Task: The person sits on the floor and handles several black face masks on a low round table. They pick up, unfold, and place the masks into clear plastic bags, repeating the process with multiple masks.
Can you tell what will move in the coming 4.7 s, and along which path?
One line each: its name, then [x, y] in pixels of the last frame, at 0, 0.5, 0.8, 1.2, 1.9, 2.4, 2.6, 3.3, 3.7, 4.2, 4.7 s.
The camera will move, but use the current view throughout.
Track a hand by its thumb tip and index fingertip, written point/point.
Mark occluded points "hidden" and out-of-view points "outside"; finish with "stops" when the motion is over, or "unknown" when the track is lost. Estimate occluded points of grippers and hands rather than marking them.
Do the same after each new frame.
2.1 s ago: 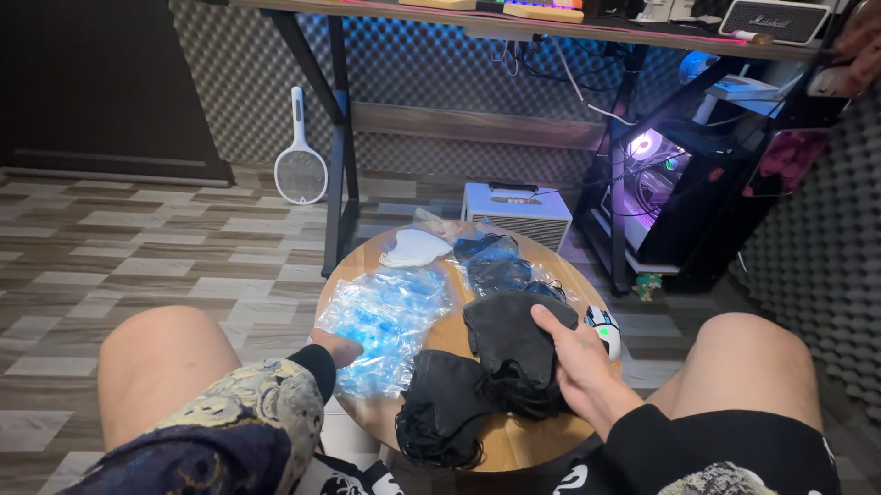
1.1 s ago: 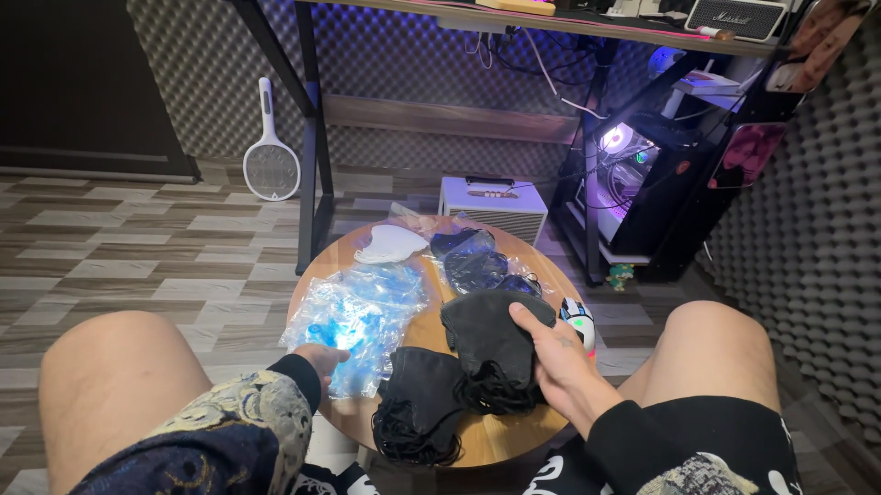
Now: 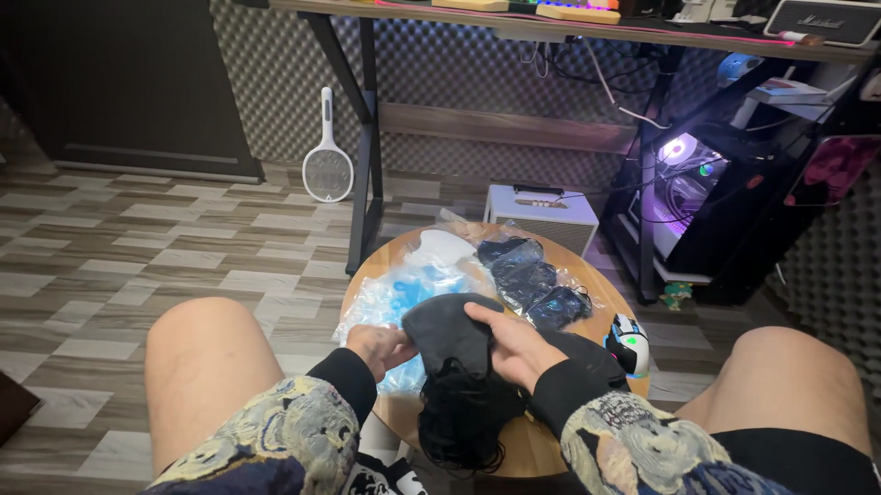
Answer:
stack of black face masks: [452, 331] [504, 340] [526, 350] [579, 319] [573, 286] [549, 311] [545, 339] [510, 360] [519, 329] [511, 316] [519, 264]
clear plastic bag: [413, 319] [456, 291] [479, 299] [474, 318] [497, 357] [492, 367] [493, 378] [497, 373] [521, 325] [511, 305] [516, 240]
left hand: [411, 329]/[395, 331] [407, 291]/[391, 287] [471, 260]/[472, 229] [479, 301]/[488, 252] [518, 321]/[533, 256] [503, 318]/[514, 251] [525, 328]/[530, 258] [524, 303]/[484, 225] [520, 310]/[498, 299] [506, 297]/[488, 285] [499, 267]/[490, 248]
right hand: [459, 305]/[468, 314] [508, 308]/[512, 305] [534, 316]/[526, 312] [582, 277]/[580, 287] [547, 271]/[551, 273] [532, 296]/[518, 288] [536, 297]/[517, 287] [522, 319]/[521, 331] [532, 293]/[531, 299] [532, 284]/[531, 301] [556, 312]/[517, 302]

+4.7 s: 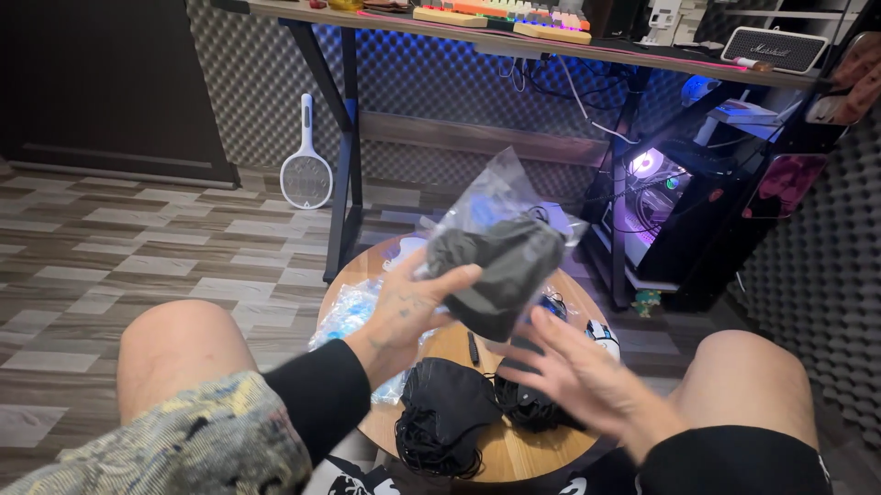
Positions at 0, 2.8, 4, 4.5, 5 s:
black face mask: [449, 396] [449, 396] [449, 396] [433, 358] [380, 294]
left hand: [479, 270]/[471, 253] [439, 292]/[437, 289] [430, 296]/[430, 297] [424, 297]/[424, 297] [453, 324]/[451, 331]
right hand: [533, 314]/[497, 305] [873, 350]/[865, 338] [467, 376]/[477, 350] [475, 357]/[481, 356] [474, 299]/[472, 309]

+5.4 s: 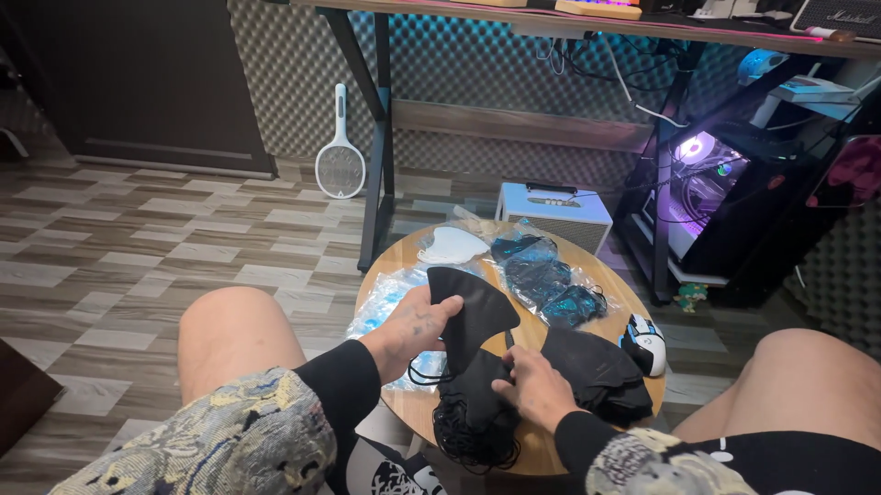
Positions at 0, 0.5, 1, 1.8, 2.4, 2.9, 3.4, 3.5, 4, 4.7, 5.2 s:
black face mask: [471, 308] [471, 307] [465, 309] [477, 313] [499, 304] [479, 307] [479, 306] [479, 306] [464, 304] [485, 303] [497, 298]
black face mask: [476, 388] [476, 388] [482, 374] [505, 330] [502, 305] hidden hidden hidden hidden hidden hidden
black face mask: hidden hidden hidden hidden [488, 389] [488, 389] [488, 389] [488, 389] [534, 337] [503, 305] [499, 299]
left hand: [458, 298]/[472, 304] [460, 295]/[471, 302] [454, 296]/[465, 297] [456, 267]/[461, 289] [499, 286]/[505, 296] [466, 292]/[478, 299] [462, 293]/[480, 298] [463, 292]/[480, 297] [450, 287]/[456, 292] [499, 291]/[501, 312] [486, 261]/[500, 283]
right hand: [496, 383]/[508, 368] [494, 386]/[509, 371] [512, 374]/[527, 378] [529, 314]/[521, 316] [522, 293]/[519, 283] [524, 350]/[518, 354] [509, 397]/[521, 371] [513, 395]/[522, 375] [561, 321]/[557, 320] [522, 292]/[523, 281] [522, 277]/[515, 277]

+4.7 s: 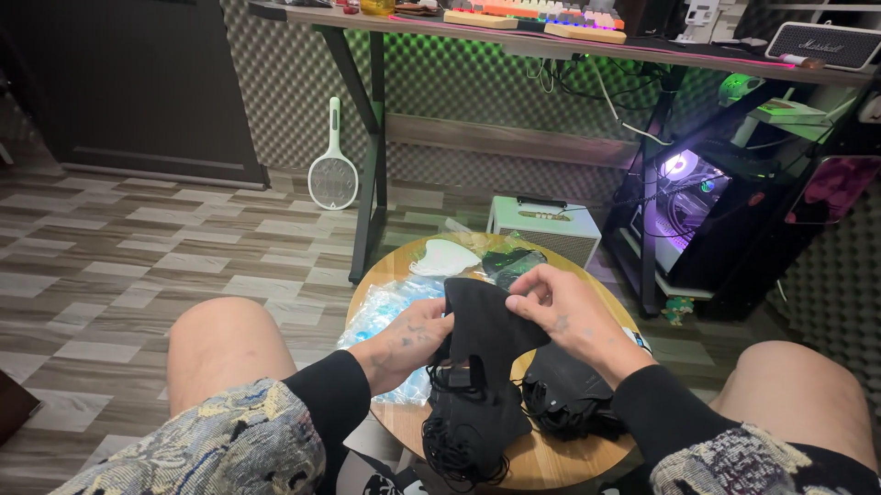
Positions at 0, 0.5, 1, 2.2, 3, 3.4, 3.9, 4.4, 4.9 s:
black face mask: [475, 319] [487, 315] [491, 322] [466, 303] [462, 306] [458, 307] [456, 313] [484, 325] [488, 313]
black face mask: [479, 410] [479, 410] [479, 410] [479, 410] [479, 410] [475, 398] [496, 356] [495, 325] [489, 313]
left hand: [489, 307]/[491, 327] [476, 277]/[490, 298] [447, 268]/[475, 269] [451, 296]/[467, 299] [448, 298]/[462, 300] [445, 300]/[460, 303] [453, 304]/[452, 309] [505, 312]/[508, 330] [468, 270]/[486, 290]
right hand: [511, 306]/[513, 296] [512, 292]/[504, 292] [515, 293]/[499, 287] [491, 413]/[506, 383] [511, 385]/[510, 379] [510, 383]/[517, 384] [512, 333]/[510, 329] [507, 306]/[505, 299] [508, 276]/[497, 273]

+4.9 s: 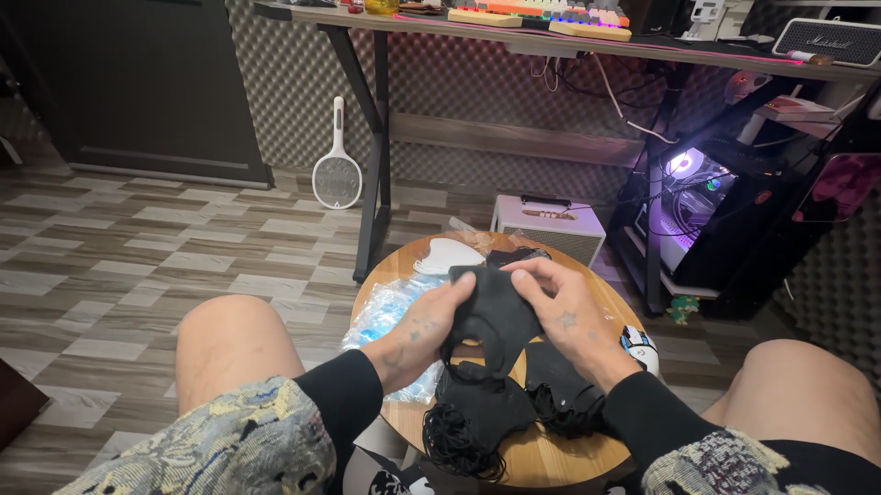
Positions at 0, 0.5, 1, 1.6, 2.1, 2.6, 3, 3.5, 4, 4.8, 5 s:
black face mask: [491, 312] [493, 314] [486, 305] [474, 298] [470, 301] [465, 302] [461, 306] [491, 310] [502, 307] [485, 331] [480, 316]
black face mask: [483, 401] [483, 401] [483, 401] [483, 401] [483, 401] [495, 384] [552, 347] [527, 309] hidden hidden hidden
left hand: [471, 269]/[490, 289] [452, 254]/[477, 257] [487, 296]/[484, 313] [464, 291]/[474, 309] [461, 292]/[471, 306] [457, 291]/[469, 302] [467, 294]/[459, 303] [478, 250]/[488, 298] [452, 250]/[476, 253] [490, 301]/[491, 323] [477, 289]/[478, 307]
right hand: [512, 275]/[501, 271] [513, 286]/[501, 283] [544, 283]/[518, 302] [490, 408]/[501, 385] [516, 374]/[519, 378] [523, 351]/[526, 355] [530, 310]/[518, 311] [508, 289]/[515, 281] [518, 282]/[509, 272] [495, 290]/[490, 286] [527, 290]/[508, 303]

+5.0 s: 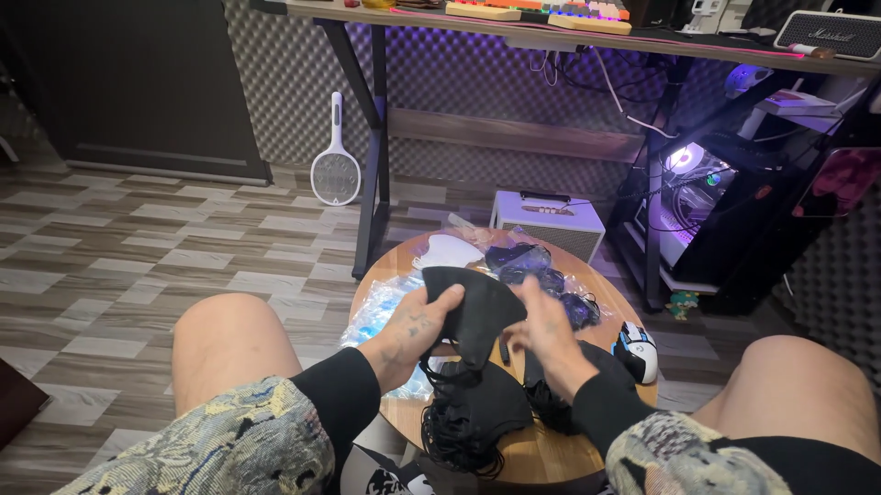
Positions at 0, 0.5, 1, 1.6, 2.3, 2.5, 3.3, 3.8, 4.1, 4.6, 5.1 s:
black face mask: [475, 311] [465, 298] [464, 300] [451, 309] [481, 311] [489, 310] [498, 308] [477, 300] [480, 298] [476, 296] [454, 298]
black face mask: [480, 397] [480, 397] [477, 382] [518, 366] [500, 309] [497, 307] hidden hidden hidden hidden hidden
black face mask: hidden hidden hidden hidden [480, 400] [480, 400] [480, 400] [480, 400] [480, 400] [474, 395] [506, 400]
left hand: [471, 284]/[473, 302] [447, 276]/[460, 291] [445, 277]/[457, 287] [443, 282]/[437, 293] [466, 257]/[476, 288] [479, 269]/[490, 288] [465, 239]/[473, 260] [466, 287]/[477, 300] [465, 284]/[479, 299] [461, 283]/[477, 296] [447, 283]/[451, 293]
right hand: [522, 284]/[504, 298] [492, 406]/[502, 376] [505, 384]/[517, 368] [533, 342]/[527, 349] [509, 296]/[521, 288] [512, 282]/[507, 271] [521, 280]/[510, 274] [523, 347]/[508, 341] [492, 401]/[504, 383] [509, 384]/[522, 386] [521, 365]/[509, 370]

